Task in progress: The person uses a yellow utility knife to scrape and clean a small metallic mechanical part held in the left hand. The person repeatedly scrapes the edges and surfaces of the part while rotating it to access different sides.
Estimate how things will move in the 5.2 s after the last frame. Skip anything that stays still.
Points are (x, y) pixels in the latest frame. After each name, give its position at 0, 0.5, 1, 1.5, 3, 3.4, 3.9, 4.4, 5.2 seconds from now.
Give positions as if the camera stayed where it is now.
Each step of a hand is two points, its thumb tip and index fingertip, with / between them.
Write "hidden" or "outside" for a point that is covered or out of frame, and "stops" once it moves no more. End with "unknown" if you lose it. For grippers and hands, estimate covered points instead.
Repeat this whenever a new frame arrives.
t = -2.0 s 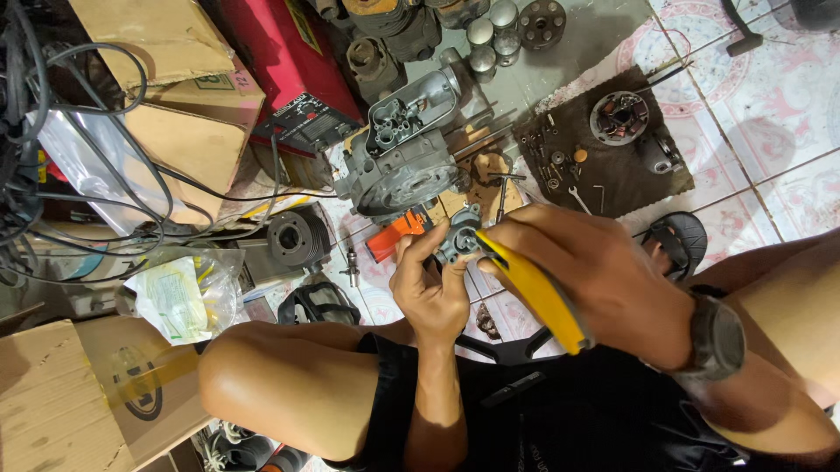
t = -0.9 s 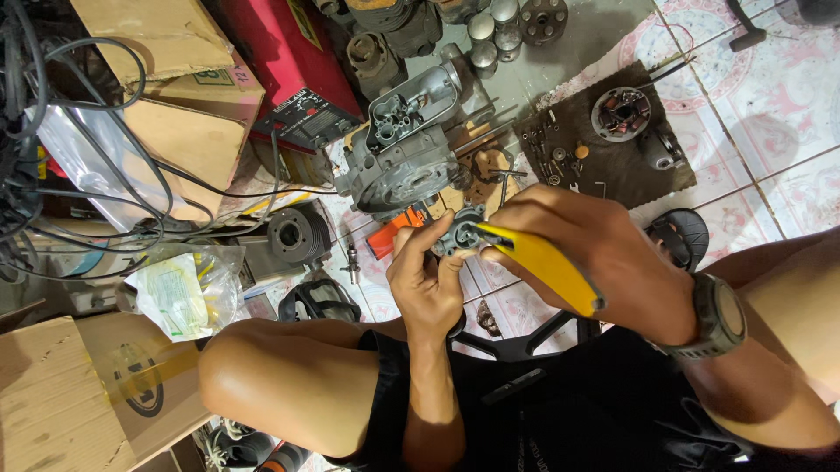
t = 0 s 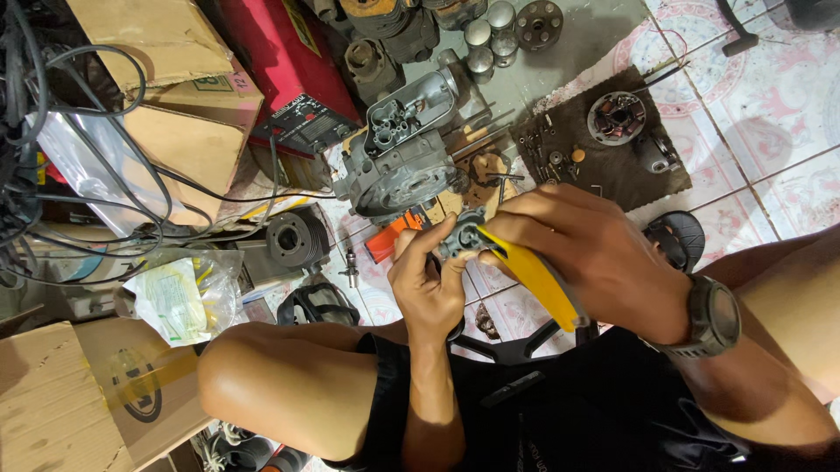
yellow utility knife: (535, 277) (532, 279) (531, 276) (535, 252) (608, 222) (582, 228) (569, 255) (580, 242) (569, 258)
small gray metal mechanical part: (462, 235) (459, 237) (462, 238) (460, 235) (450, 239) (452, 245) (447, 247) (452, 242) (446, 251)
left hand: (467, 247)/(450, 219) (463, 247)/(448, 220) (470, 249)/(453, 220) (459, 246)/(450, 221) (439, 255)/(436, 228) (463, 256)/(447, 225) (455, 261)/(443, 224) (440, 261)/(430, 219) (446, 272)/(426, 217)
right hand: (490, 273)/(486, 232) (485, 276)/(484, 234) (492, 277)/(483, 232) (488, 266)/(487, 227) (529, 232)/(527, 194) (508, 243)/(504, 208) (488, 267)/(482, 237) (501, 252)/(499, 218) (487, 268)/(490, 230)

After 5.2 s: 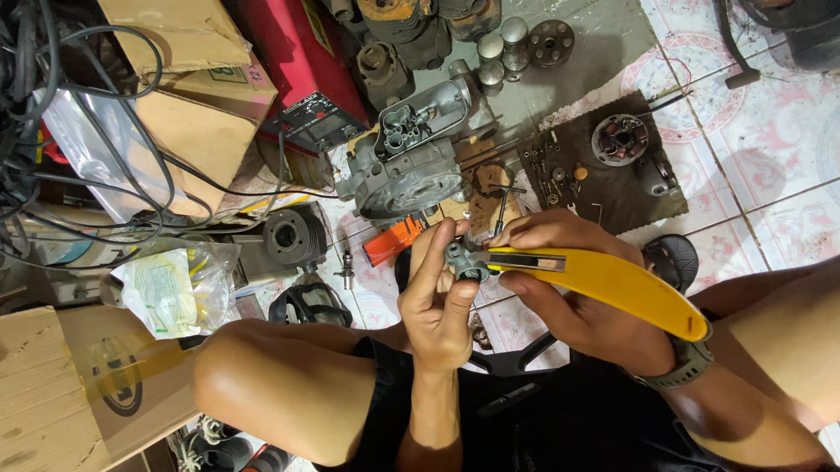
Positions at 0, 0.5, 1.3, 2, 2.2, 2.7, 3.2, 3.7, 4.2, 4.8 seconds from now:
yellow utility knife: (595, 277) (601, 274) (618, 274) (611, 270) (617, 262) (613, 255) (612, 256) (613, 265) (616, 274) (613, 286)
small gray metal mechanical part: (466, 261) (475, 260) (475, 266) (476, 266) (479, 266) stops
left hand: (466, 283)/(446, 225) (477, 283)/(459, 226) (477, 290)/(456, 227) (473, 290)/(462, 230) stops
right hand: (510, 281)/(516, 243) (517, 272)/(518, 244) (535, 275)/(535, 236) (522, 277)/(522, 243) (529, 272)/(527, 242) (528, 270)/(531, 237) (525, 271)/(529, 240) (526, 274)/(520, 243) (530, 277)/(525, 249) (523, 281)/(521, 252)

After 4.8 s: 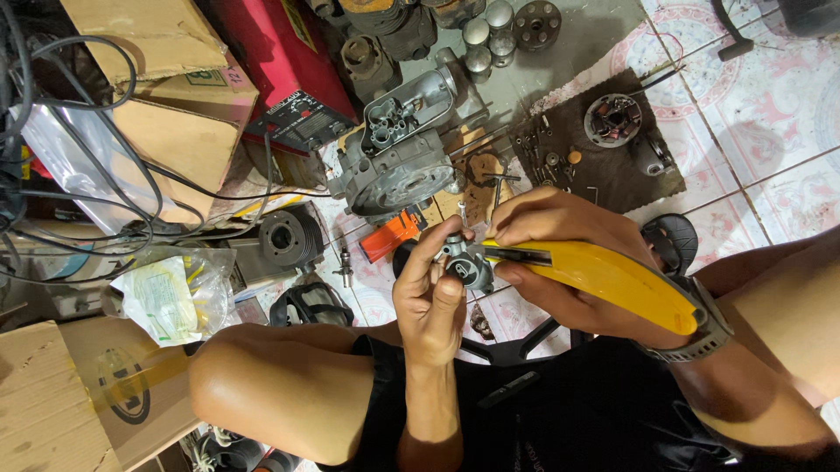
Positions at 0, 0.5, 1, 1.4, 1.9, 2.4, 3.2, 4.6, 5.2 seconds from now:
yellow utility knife: (593, 273) (594, 262) (584, 283) (578, 294) (584, 309) (580, 310) (594, 304) (609, 263) (622, 275)
small gray metal mechanical part: (466, 264) (467, 265) (463, 267) (460, 262) (459, 267) (461, 268) (464, 269) (451, 270) (449, 278)
left hand: (450, 284)/(451, 224) (450, 285)/(452, 225) (459, 291)/(446, 230) (464, 286)/(440, 228) (468, 289)/(441, 232) (471, 290)/(444, 233) (468, 295)/(446, 233) (486, 291)/(423, 249) (474, 300)/(421, 268)
right hand: (503, 273)/(499, 243) (501, 266)/(503, 238) (492, 286)/(492, 245) (495, 282)/(484, 244) (497, 290)/(488, 252) (497, 291)/(485, 254) (501, 289)/(488, 254) (509, 269)/(494, 242) (525, 286)/(504, 251)

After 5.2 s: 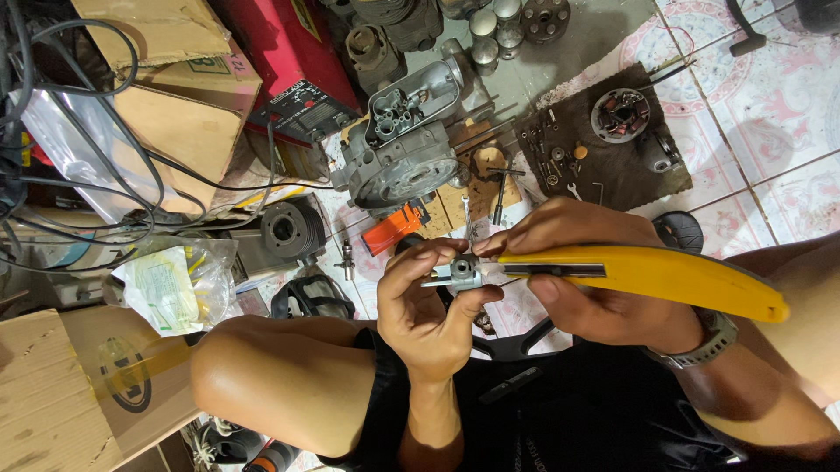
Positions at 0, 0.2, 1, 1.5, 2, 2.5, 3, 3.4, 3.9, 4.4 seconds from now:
yellow utility knife: (637, 271) (641, 285) (629, 278) (628, 279) (613, 293) stops
small gray metal mechanical part: (457, 271) (459, 273) (449, 259) (455, 255) (452, 253) stops
left hand: (481, 294)/(428, 262) (486, 287)/(432, 259) (451, 278)/(429, 232) (456, 271)/(444, 235) (453, 267)/(445, 233) (452, 268)/(441, 233) (452, 267)/(439, 232) (450, 266)/(438, 231) stops
right hand: (535, 281)/(514, 245) (522, 289)/(523, 251) (492, 269)/(491, 249) (501, 255)/(498, 247) (495, 267)/(491, 251) (494, 265)/(488, 251) (497, 270)/(493, 258) stops

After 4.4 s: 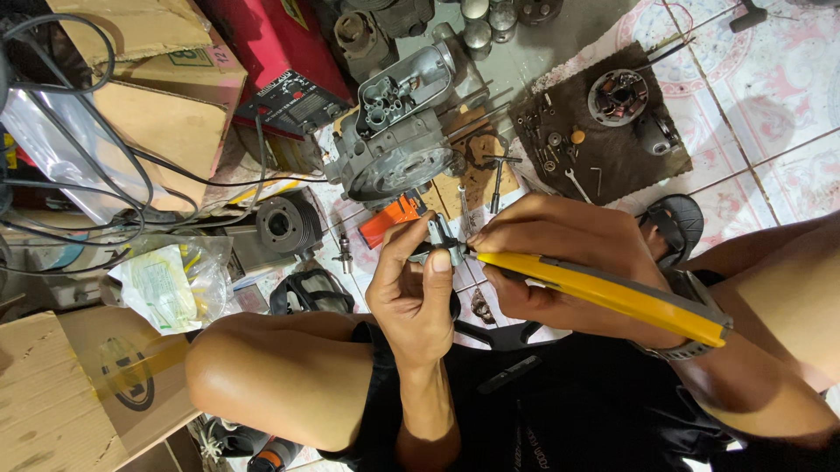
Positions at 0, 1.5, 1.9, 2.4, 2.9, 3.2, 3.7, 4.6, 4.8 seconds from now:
yellow utility knife: (604, 288) (640, 293) (633, 297) (620, 277) (611, 280) (605, 286) (593, 287) (609, 289) (607, 292)
small gray metal mechanical part: (440, 243) (458, 257) (455, 252) (448, 249) (448, 247) (446, 246) (445, 245) (440, 258) (443, 262)
left hand: (442, 254)/(426, 221) (436, 259)/(457, 227) (434, 259)/(452, 224) (431, 255)/(457, 215) (433, 259)/(446, 220) (429, 260)/(445, 220) (429, 259)/(443, 220) (424, 268)/(430, 230) (423, 275)/(437, 234)
right hand: (487, 266)/(481, 247) (498, 277)/(489, 255) (501, 280)/(489, 258) (488, 271)/(488, 249) (485, 273)/(481, 247) (481, 273)/(476, 252) (479, 275)/(473, 253) stops

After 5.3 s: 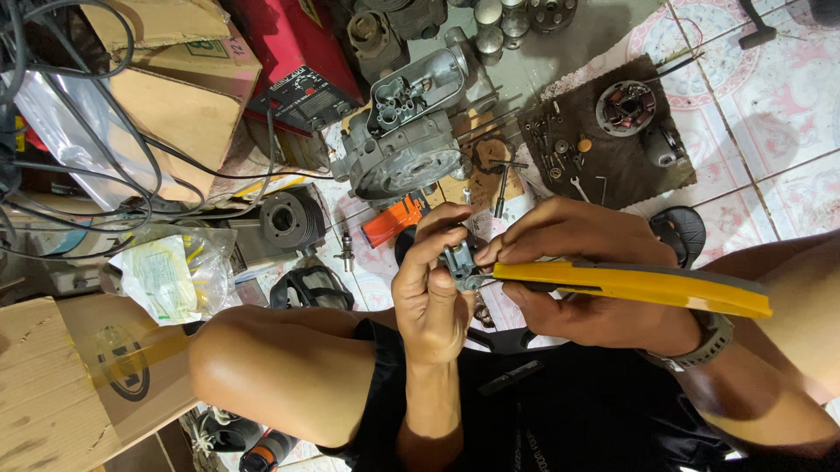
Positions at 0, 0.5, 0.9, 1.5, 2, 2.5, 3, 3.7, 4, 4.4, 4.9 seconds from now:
yellow utility knife: (631, 285) (631, 282) (633, 285) (630, 277) (640, 287) (628, 304) (624, 295) (628, 292) (631, 289) (631, 261) (630, 262)
small gray metal mechanical part: (462, 265) (463, 267) (474, 268) (474, 268) (472, 266) (472, 264) (471, 264) (474, 262) (475, 264) (474, 272) (476, 276)
left hand: (441, 274)/(459, 240) (441, 278)/(464, 245) (449, 274)/(478, 245) (450, 257)/(485, 236) (443, 255)/(485, 234) (445, 252)/(484, 234) (443, 255)/(483, 235) (445, 250)/(484, 233) (448, 256)/(485, 235) (444, 264)/(484, 243) (450, 266)/(485, 257)
right hand: (500, 282)/(497, 254) (501, 285)/(496, 262) (502, 283)/(505, 269) (510, 285)/(505, 258) (513, 283)/(511, 253) (511, 291)/(503, 270) (510, 278)/(501, 262) (512, 277)/(506, 259) (511, 275)/(510, 258) (511, 282)/(507, 251) (514, 287)/(501, 259)

